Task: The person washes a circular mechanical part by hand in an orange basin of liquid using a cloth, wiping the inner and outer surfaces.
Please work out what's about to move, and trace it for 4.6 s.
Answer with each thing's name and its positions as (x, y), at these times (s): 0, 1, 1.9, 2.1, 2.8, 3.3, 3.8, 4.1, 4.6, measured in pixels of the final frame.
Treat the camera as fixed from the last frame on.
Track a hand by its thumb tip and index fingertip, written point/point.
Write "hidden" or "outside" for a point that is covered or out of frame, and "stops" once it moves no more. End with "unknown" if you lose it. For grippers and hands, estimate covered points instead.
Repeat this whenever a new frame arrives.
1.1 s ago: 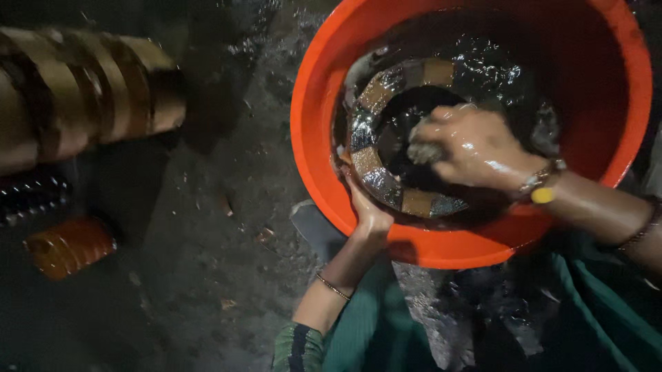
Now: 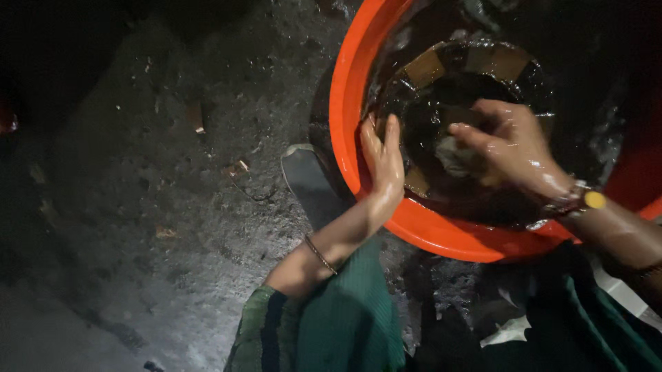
ring-shaped metal part with brown pads: (465, 124) (471, 117) (455, 128) (457, 140) (469, 142) (476, 134) (442, 154) (399, 156) (399, 156)
wet gray cloth: (458, 156) (491, 142) (436, 143) (416, 135) (418, 128) (431, 135) (444, 142) (497, 150) (520, 115)
left hand: (386, 115)/(375, 109) (416, 123)/(380, 97) (387, 109)/(406, 86) (401, 106)/(420, 85) (430, 89)/(449, 85) (440, 82)/(449, 61) (433, 98)/(431, 77) (513, 126)/(482, 94) (489, 117)/(488, 100)
right hand: (459, 132)/(465, 121) (600, 45)/(610, 11) (435, 163)/(436, 127) (403, 157)/(404, 130) (420, 146)/(412, 121) (412, 128)/(405, 110) (435, 148)/(436, 128) (486, 157)/(494, 125) (587, 105)/(550, 79)

